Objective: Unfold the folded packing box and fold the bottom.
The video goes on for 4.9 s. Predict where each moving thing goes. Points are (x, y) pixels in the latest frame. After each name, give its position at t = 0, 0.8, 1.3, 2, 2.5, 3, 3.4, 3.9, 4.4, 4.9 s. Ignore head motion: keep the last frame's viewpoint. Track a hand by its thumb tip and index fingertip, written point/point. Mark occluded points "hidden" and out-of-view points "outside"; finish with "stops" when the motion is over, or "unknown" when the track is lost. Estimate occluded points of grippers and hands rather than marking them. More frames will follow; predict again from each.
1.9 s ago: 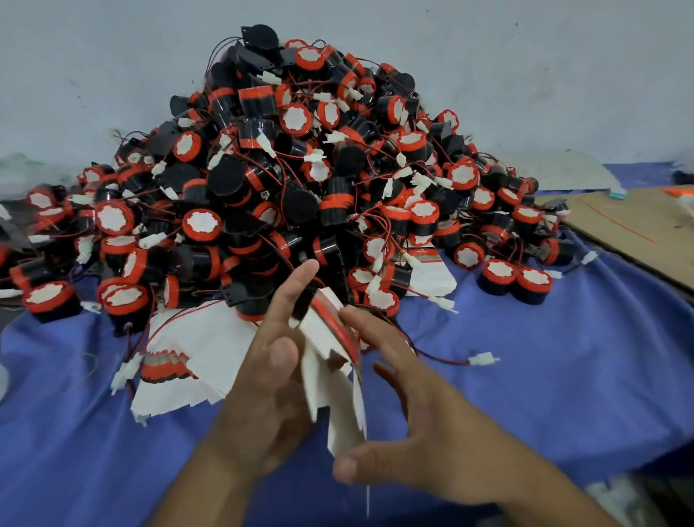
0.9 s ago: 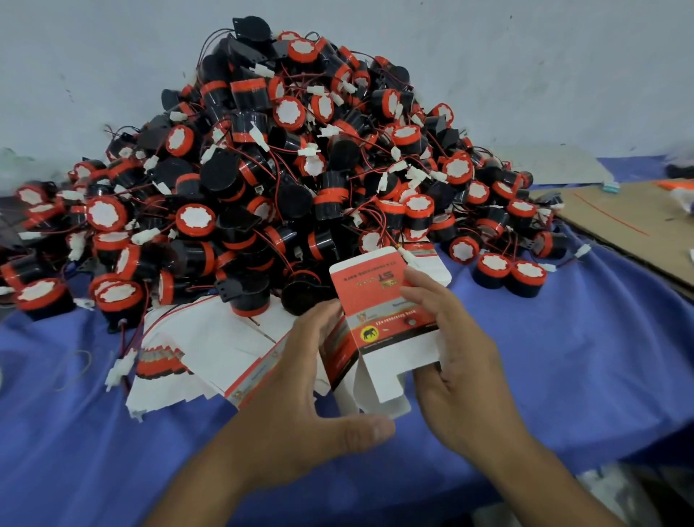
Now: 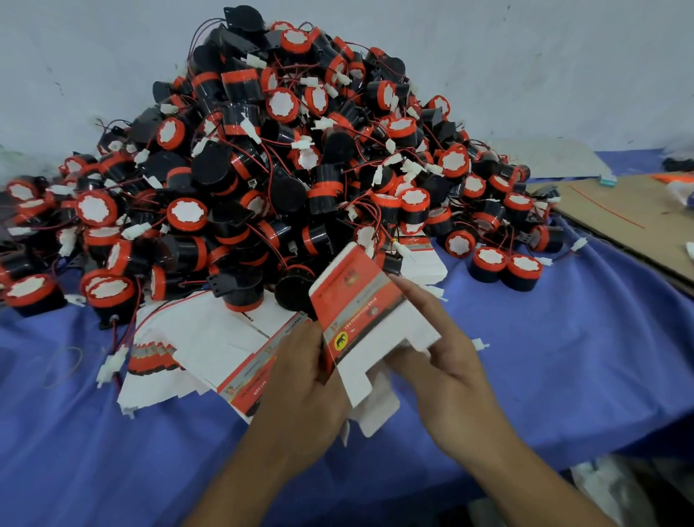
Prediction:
red and white packing box: (363, 329) (354, 335) (356, 352) (366, 345) (349, 351) (342, 344) (342, 333) (373, 340) (367, 349) (371, 351)
left hand: (359, 337)/(363, 330) (373, 350)/(355, 296) (339, 343)/(360, 316) (372, 362)/(377, 323) (354, 349)/(353, 314) (340, 337)/(273, 282) (356, 341)/(314, 291) (396, 381)/(356, 262) (389, 382)/(376, 291) (386, 388)/(372, 300)
right hand: (378, 344)/(378, 284) (389, 370)/(367, 294) (370, 339)/(366, 304) (376, 343)/(363, 295) (340, 383)/(361, 288) (359, 350)/(358, 282) (342, 359)/(363, 300) (380, 350)/(358, 297) (377, 340)/(359, 295) (406, 308)/(359, 295)

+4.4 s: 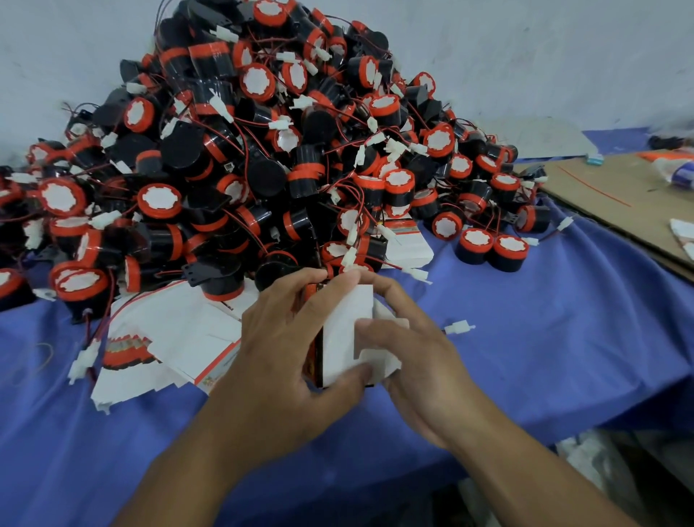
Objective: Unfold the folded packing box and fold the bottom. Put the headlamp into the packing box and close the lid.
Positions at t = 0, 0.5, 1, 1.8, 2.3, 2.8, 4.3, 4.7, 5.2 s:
red and white packing box: (347, 334) (351, 336) (340, 342) (340, 346) (335, 348) (328, 344) (325, 351) (313, 356) (317, 359)
left hand: (369, 367)/(354, 274) (367, 373)/(352, 284) (368, 372)/(340, 284) (357, 373)/(337, 289) (355, 372)/(336, 291) (356, 366)/(315, 284) (318, 391)/(297, 348) (295, 400)/(278, 352) (304, 401)/(287, 345)
right hand: (357, 324)/(338, 279) (385, 290)/(338, 278) (335, 320)/(318, 293) (336, 321)/(347, 261) (329, 328)/(356, 258) (337, 319)/(311, 299) (382, 304)/(397, 322) (363, 297)/(357, 298) (400, 278)/(411, 273)

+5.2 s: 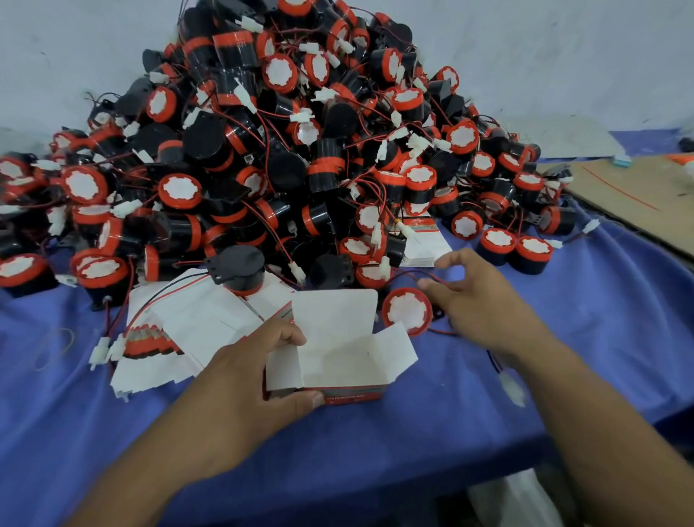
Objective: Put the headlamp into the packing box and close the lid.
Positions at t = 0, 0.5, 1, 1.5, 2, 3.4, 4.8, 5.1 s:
red and white packing box: (336, 356) (344, 349) (348, 348) (353, 351) (356, 358) (353, 347) stops
black and red headlamp with wire: (408, 310) (443, 281) (354, 355) (355, 361) (346, 350) (350, 364) stops
left hand: (322, 399)/(305, 341) (333, 391)/(314, 336) (338, 394)/(325, 336) (345, 400)/(327, 341) (352, 402)/(335, 330) (362, 380)/(363, 326) (364, 374)/(368, 325) (365, 373)/(366, 329)
right hand: (421, 276)/(432, 272) (453, 312)/(413, 281) (380, 321)/(376, 303) (386, 338)/(347, 333) (378, 329)/(381, 327) (363, 344)/(393, 366) (367, 339)/(365, 352) (381, 337)/(375, 344)

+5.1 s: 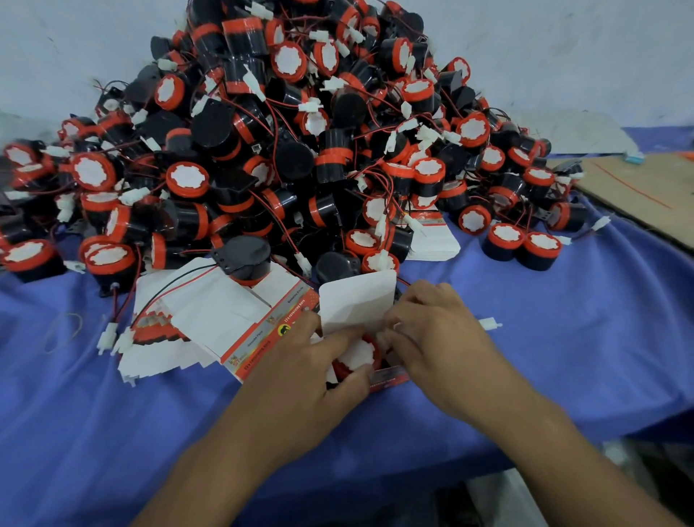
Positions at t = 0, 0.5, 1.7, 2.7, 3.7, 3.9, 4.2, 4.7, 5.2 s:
red and white packing box: (360, 339) (362, 340) (364, 337) (369, 335) (367, 335) (367, 343) (371, 344) (372, 347) (370, 351)
left hand: (371, 364)/(372, 320) (373, 367)/(372, 322) (372, 367)/(361, 336) (369, 352)/(345, 311) (350, 333)/(327, 273) (350, 338)/(364, 319) (373, 365)/(362, 325) (370, 368)/(370, 325) (364, 367)/(366, 325)
right hand: (387, 328)/(380, 335) (383, 344)/(398, 357) (385, 346)/(392, 357) (397, 344)/(391, 362) (384, 350)/(373, 338) (384, 355)/(403, 350) (385, 357)/(384, 311) (386, 355)/(371, 321) (388, 354)/(366, 318)

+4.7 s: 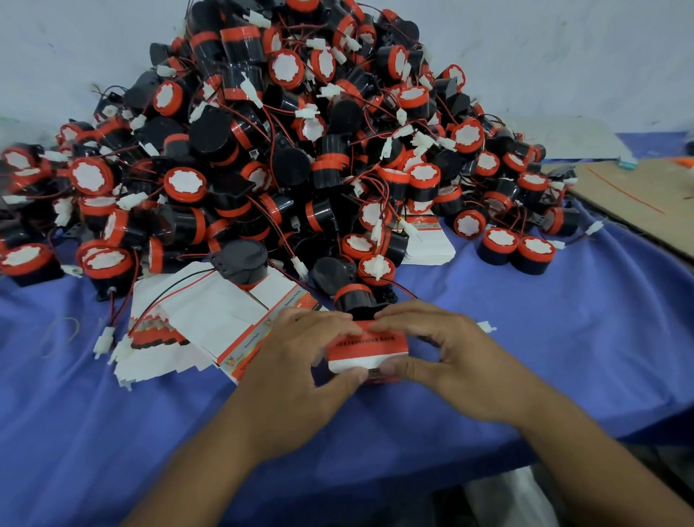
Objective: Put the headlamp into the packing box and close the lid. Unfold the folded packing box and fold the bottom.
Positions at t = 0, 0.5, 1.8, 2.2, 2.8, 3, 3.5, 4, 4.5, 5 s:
red and white packing box: (233, 319) (233, 319) hidden hidden hidden (314, 293) (353, 308) (355, 340) (346, 298) (378, 281)

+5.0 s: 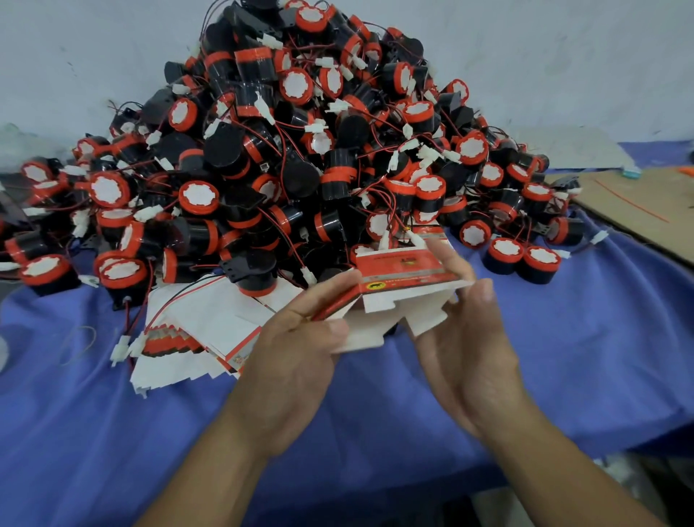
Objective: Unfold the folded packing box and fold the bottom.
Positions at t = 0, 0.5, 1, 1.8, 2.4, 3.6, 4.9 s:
red and white packing box: (393, 293) (393, 324) (383, 341) (353, 339) (378, 340) (355, 333) (370, 371)
left hand: (350, 331)/(364, 278) (377, 345)/(372, 286) (358, 323)/(374, 291) (329, 309)/(346, 293) (387, 375)/(377, 291) (365, 323)/(356, 287) (376, 357)/(368, 269)
right hand: (467, 275)/(417, 239) (400, 325)/(389, 268) (390, 334)/(366, 284) (376, 323)/(356, 285) (367, 327)/(371, 268) (389, 322)/(363, 279) (366, 368)/(348, 299)

